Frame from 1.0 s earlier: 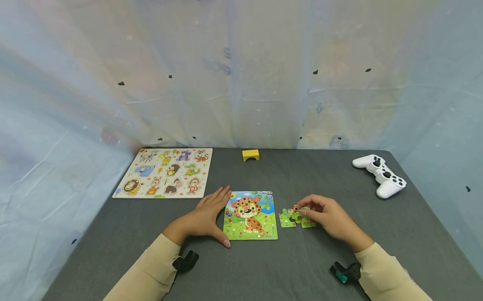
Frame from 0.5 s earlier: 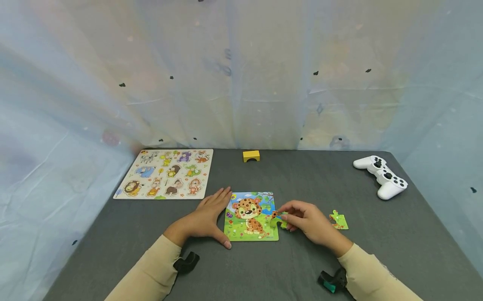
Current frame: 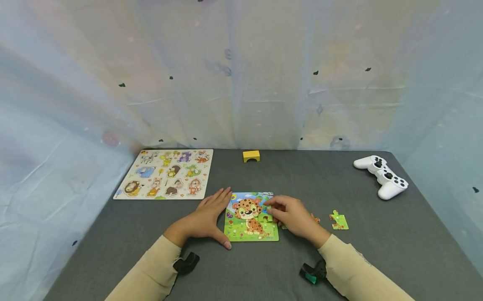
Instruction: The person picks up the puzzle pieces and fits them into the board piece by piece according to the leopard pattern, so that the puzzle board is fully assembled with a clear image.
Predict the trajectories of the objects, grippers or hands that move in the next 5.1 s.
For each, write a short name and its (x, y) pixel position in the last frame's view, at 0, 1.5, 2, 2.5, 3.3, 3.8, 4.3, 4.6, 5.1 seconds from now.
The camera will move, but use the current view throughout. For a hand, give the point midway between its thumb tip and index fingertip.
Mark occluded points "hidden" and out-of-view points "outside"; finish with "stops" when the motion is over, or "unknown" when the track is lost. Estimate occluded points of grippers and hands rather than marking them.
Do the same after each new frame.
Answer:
green grass corner jigsaw piece: (285, 227) (285, 227) (285, 227) (287, 220) (292, 216) (288, 215) (279, 218) (271, 223) (256, 229)
right hand: (263, 210) (283, 201) (305, 185) (285, 214) (286, 217) (282, 211) (274, 213) (267, 217) (252, 223)

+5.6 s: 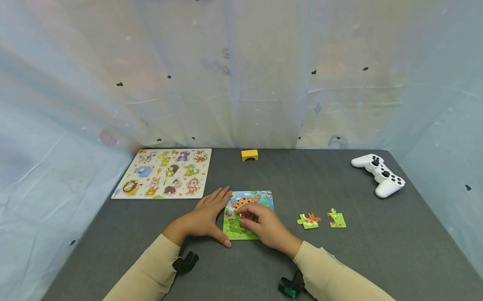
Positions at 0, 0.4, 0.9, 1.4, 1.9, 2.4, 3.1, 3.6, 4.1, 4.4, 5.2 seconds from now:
orange leopard body jigsaw piece: (309, 221) (309, 221) (309, 221) (309, 221) (309, 221) (309, 221) (309, 221) (310, 221) (302, 209) (288, 214) (257, 224)
right hand: (234, 219) (231, 223) (232, 223) (241, 210) (276, 197) (313, 184) (321, 187) (305, 221) (301, 209) (289, 212) (257, 222)

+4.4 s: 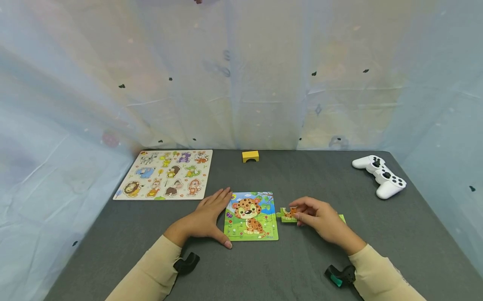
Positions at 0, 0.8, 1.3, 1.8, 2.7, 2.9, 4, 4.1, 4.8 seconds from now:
orange leopard body jigsaw piece: (288, 215) (258, 225) (253, 227) (248, 229) (252, 230) stops
green corner jigsaw piece with orange patch: (343, 218) (343, 218) (343, 218) (343, 218) (343, 218) (343, 218) (343, 218) (336, 220) (332, 215)
right hand: (289, 213) (258, 223) (250, 224) (244, 245) (276, 221) (290, 213) (335, 202) (331, 210) (322, 211)

